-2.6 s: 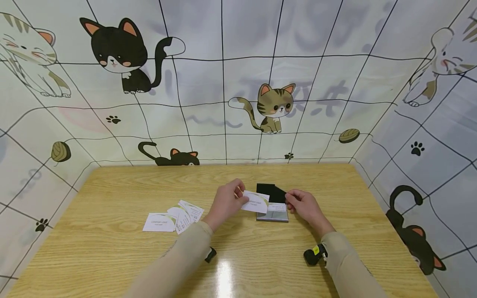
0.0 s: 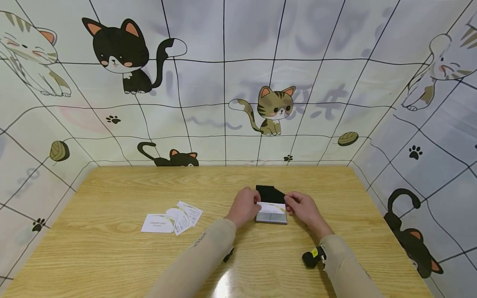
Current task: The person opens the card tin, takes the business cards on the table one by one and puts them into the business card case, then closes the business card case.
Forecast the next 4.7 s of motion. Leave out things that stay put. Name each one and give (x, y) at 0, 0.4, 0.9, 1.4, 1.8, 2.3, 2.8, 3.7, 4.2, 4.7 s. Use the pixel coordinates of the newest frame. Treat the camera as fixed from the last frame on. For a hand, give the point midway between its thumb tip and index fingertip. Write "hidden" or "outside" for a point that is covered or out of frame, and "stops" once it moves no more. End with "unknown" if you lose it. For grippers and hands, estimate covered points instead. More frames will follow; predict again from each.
left hand: (263, 206) (263, 208) (262, 207) (255, 206) (239, 204) (207, 204) (174, 210) (156, 223) (154, 218) (159, 211)

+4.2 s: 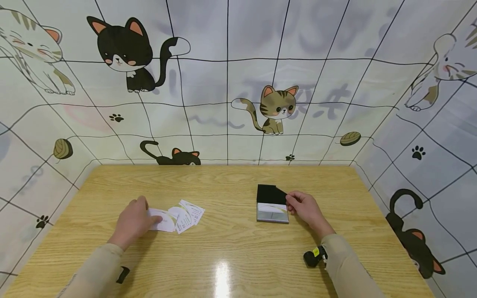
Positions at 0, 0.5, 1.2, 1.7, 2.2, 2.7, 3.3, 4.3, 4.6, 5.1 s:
white business card: (162, 220) (163, 221) (187, 217) (211, 210) (237, 202) (256, 202) (267, 203) (274, 204) stops
left hand: (156, 216) (161, 209) (184, 204) (206, 199) (231, 192) (249, 194) (260, 197) (265, 197) stops

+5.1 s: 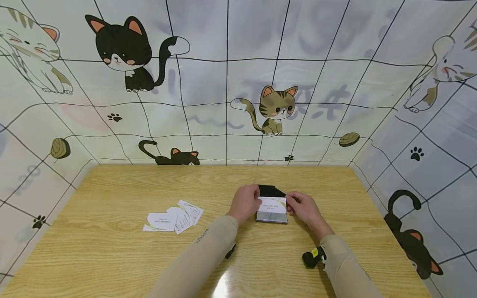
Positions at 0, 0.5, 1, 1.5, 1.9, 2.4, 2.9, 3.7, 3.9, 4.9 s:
white business card: (160, 221) (160, 221) (160, 221) (160, 221) (160, 221) (160, 221) (162, 225) (161, 224) (162, 223) (191, 214)
left hand: (262, 200) (263, 205) (261, 206) (240, 205) (209, 205) (178, 209) (162, 217) (158, 218) (158, 217) (185, 198)

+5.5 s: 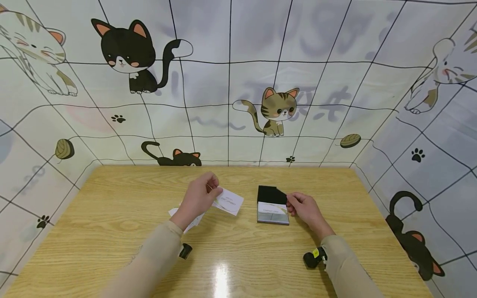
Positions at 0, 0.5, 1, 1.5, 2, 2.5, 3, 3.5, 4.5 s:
white business card: (228, 201) (249, 201) (256, 202) (263, 201) (271, 202) (273, 204) (273, 204) (273, 204) (274, 210)
left hand: (222, 190) (244, 189) (251, 190) (258, 190) (263, 194) (267, 197) (266, 198) (266, 199) (265, 207)

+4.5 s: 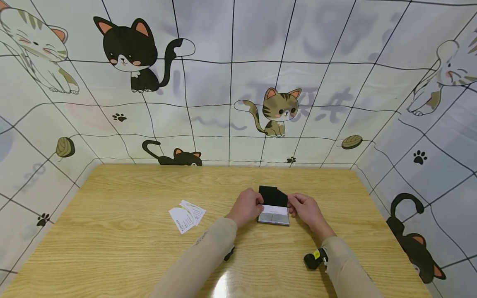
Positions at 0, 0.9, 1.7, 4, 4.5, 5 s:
white business card: (182, 219) (182, 219) (182, 222) (233, 199) (255, 199) (265, 202)
left hand: (266, 207) (222, 198) (187, 211) (232, 190) (251, 192) (258, 196)

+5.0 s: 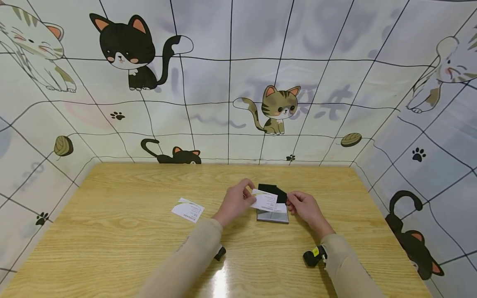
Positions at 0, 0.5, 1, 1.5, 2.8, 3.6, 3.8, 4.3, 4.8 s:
white business card: (264, 200) (271, 202) (273, 203) (272, 203) (273, 209) stops
left hand: (258, 195) (262, 198) (265, 198) (264, 198) (264, 205) (234, 197) (220, 196) (194, 198) (189, 207)

